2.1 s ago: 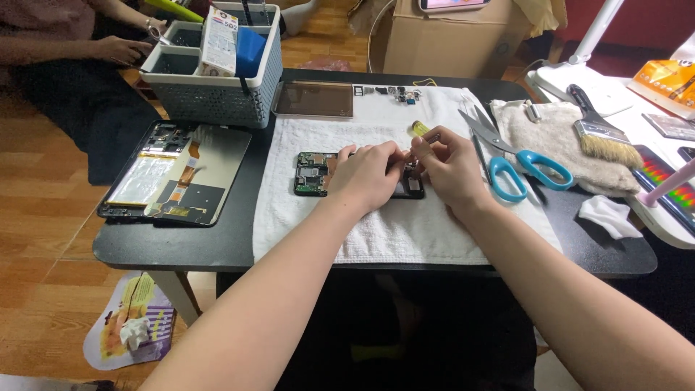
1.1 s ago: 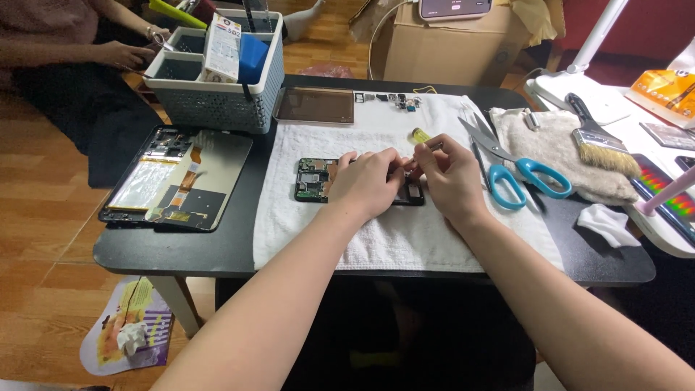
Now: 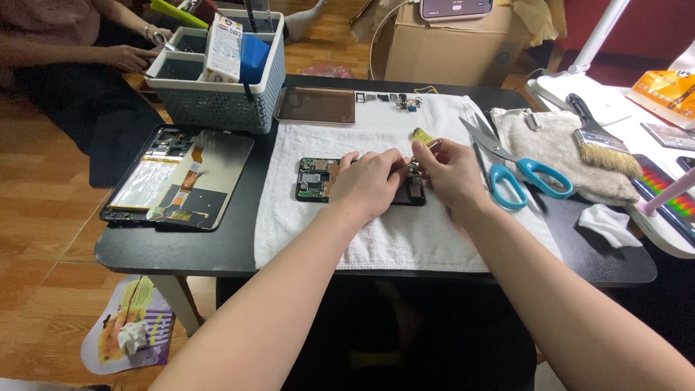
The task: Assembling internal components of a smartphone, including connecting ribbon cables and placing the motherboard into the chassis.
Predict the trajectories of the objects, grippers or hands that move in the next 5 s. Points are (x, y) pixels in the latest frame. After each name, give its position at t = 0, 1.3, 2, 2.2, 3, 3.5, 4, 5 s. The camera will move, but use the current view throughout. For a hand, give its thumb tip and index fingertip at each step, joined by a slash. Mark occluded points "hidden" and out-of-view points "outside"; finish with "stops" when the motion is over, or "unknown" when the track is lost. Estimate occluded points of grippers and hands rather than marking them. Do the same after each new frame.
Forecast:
right hand: (413, 143)/(415, 161) (414, 148)/(414, 156) (413, 156)/(422, 147) (418, 154)/(413, 151) (421, 147)/(421, 146) (426, 141)/(420, 149) (425, 143)/(417, 149) (424, 144)/(421, 160)

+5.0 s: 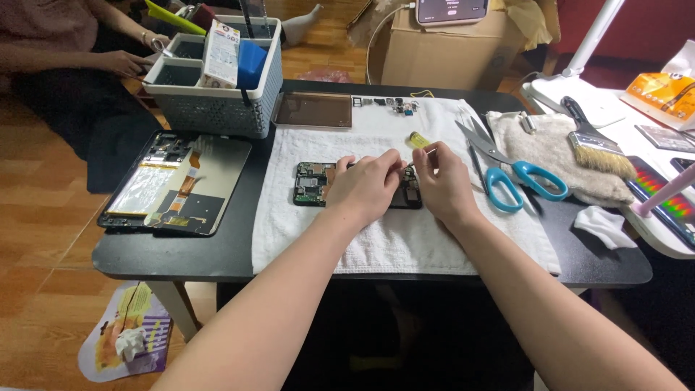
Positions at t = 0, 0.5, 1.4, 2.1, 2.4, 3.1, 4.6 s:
left hand: (394, 172)/(401, 174) (396, 173)/(399, 173) (402, 184)/(399, 169) (399, 177)/(404, 170) (399, 174)/(401, 173) stops
right hand: (421, 148)/(418, 163) (418, 151)/(417, 161) (421, 149)/(422, 162) (419, 146)/(415, 164) (416, 147)/(414, 164) (407, 152)/(415, 164) (417, 153)/(406, 158)

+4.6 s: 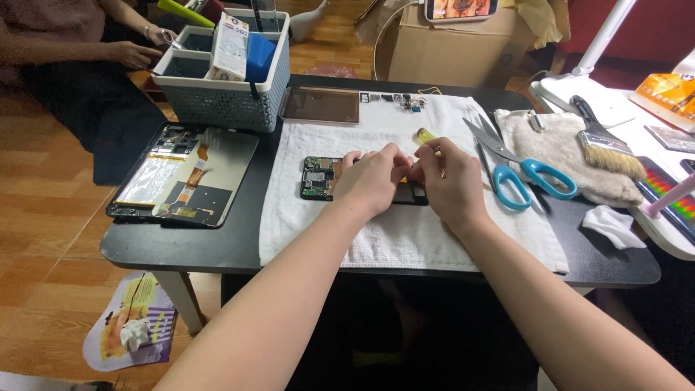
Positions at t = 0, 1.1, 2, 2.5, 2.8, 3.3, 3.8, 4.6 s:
thin metal precision tool: (428, 155) (422, 161) (430, 152) (412, 144) (405, 145) (403, 146) (406, 148) (407, 140)
left hand: (410, 168)/(403, 170) (393, 161)/(401, 159) (384, 153)/(387, 142) (385, 149)/(376, 130) (387, 148)/(377, 130) (387, 148)/(378, 133) (388, 150)/(381, 138) (393, 150)/(383, 138)
right hand: (425, 149)/(414, 154) (419, 151)/(413, 159) (435, 132)/(421, 145) (429, 130)/(412, 143) (423, 130)/(408, 143) (422, 129)/(406, 144) (423, 134)/(404, 150) (417, 119)/(405, 137)

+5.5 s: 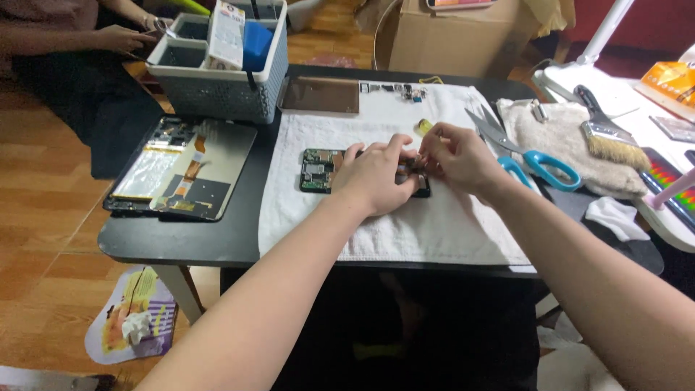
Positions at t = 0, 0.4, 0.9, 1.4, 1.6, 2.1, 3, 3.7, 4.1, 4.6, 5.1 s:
left hand: (416, 178)/(410, 146) (414, 177)/(413, 155) (411, 168)/(413, 161) (410, 163)/(409, 166) (410, 162)/(408, 166) (409, 164)/(409, 168) (408, 160)/(408, 165) stops
right hand: (425, 137)/(421, 151) (434, 130)/(427, 149) (433, 130)/(425, 146) (431, 131)/(423, 148) (432, 130)/(423, 148) (427, 130)/(420, 147) (420, 140)/(420, 142) (421, 136)/(422, 145) (435, 127)/(423, 149) (430, 135)/(425, 155) (429, 139)/(424, 153)

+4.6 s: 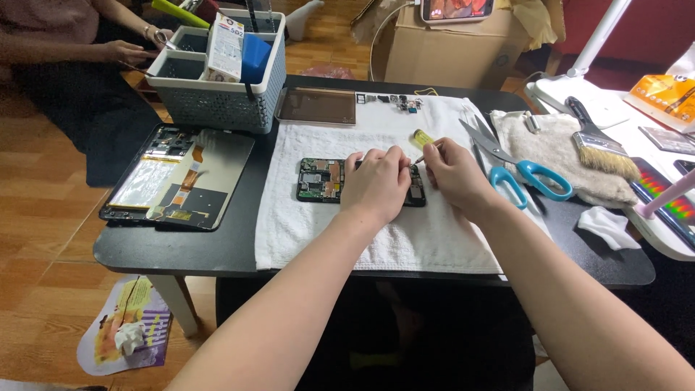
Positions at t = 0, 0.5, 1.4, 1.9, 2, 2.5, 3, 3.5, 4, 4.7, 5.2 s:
left hand: (406, 166)/(404, 174) (407, 167)/(405, 175) (409, 180)/(406, 171) (419, 184)/(405, 163) (423, 182)/(405, 163) stops
right hand: (425, 145)/(421, 164) (425, 149)/(420, 162) (428, 148)/(422, 160) (417, 155)/(416, 160) (417, 154)/(415, 160) (415, 156)/(415, 160) (412, 157)/(412, 157) (406, 158)/(412, 161) (405, 152)/(424, 174) (411, 159)/(419, 168) (410, 159)/(420, 172)

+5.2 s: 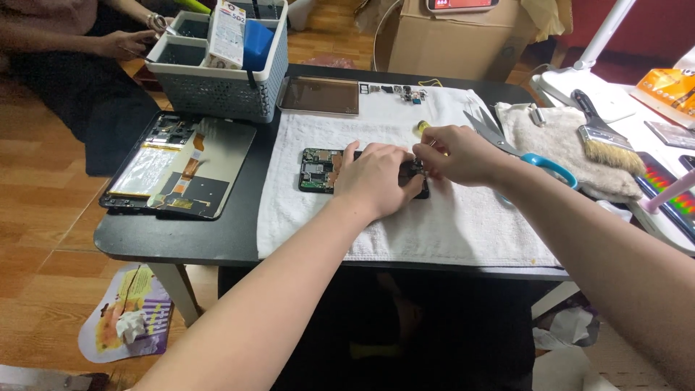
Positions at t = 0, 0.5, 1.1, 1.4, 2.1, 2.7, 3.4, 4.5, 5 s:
left hand: (430, 173)/(410, 160) (430, 172)/(410, 159) (427, 175)/(410, 159) (427, 176)/(411, 160) (420, 178)/(410, 162) (424, 179)/(410, 160) (422, 180)/(406, 159) (423, 180)/(400, 139) (428, 180)/(400, 137)
right hand: (415, 149)/(424, 164) (416, 149)/(427, 165) (418, 154)/(419, 164) (415, 156)/(415, 157) (407, 156)/(421, 160) (431, 156)/(423, 155) (400, 151)/(423, 166) (420, 156)/(421, 156) (406, 153)/(421, 167)

